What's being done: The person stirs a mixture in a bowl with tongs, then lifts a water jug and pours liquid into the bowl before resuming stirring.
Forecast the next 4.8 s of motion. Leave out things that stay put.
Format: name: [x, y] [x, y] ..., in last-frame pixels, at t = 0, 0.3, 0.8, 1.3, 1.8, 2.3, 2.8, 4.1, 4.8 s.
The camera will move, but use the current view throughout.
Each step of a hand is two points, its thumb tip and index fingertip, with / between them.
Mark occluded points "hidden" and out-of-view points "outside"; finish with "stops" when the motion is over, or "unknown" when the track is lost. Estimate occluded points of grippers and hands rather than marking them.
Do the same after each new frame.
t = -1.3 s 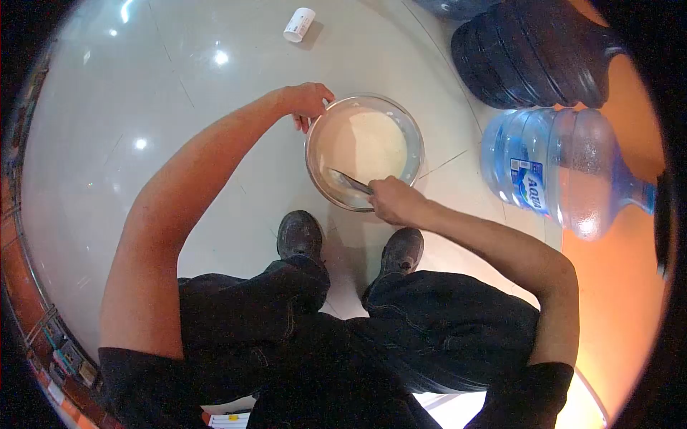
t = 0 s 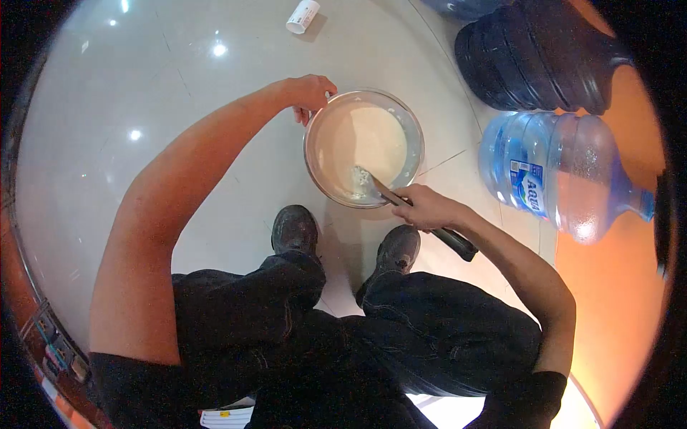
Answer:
metal tongs: [412, 210] [384, 223] [399, 217] [365, 232] [393, 221] [382, 221] [392, 217] [393, 162] [434, 175]
right hand: [396, 208]/[398, 204] [376, 218]/[376, 206] [403, 225]/[398, 198] [348, 223]/[353, 217] [388, 221]/[393, 209] [369, 218]/[376, 214] [373, 208]/[383, 208] [376, 151]/[383, 159] [419, 166]/[422, 172]

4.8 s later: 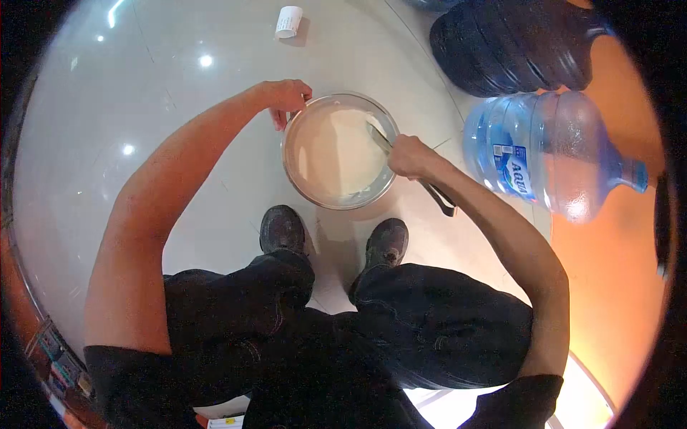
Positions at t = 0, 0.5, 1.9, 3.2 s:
metal tongs: [409, 167] [405, 204] [417, 163] [390, 143]
steel mixing bowl of batter: [340, 150] [345, 151] [342, 150] [356, 117]
left hand: [302, 110]/[303, 105] [309, 111]/[302, 107] [302, 108]/[293, 115] [295, 91]/[283, 113]
right hand: [397, 159]/[401, 165] [390, 204]/[392, 200] [406, 166]/[403, 155] [428, 120]/[428, 121]

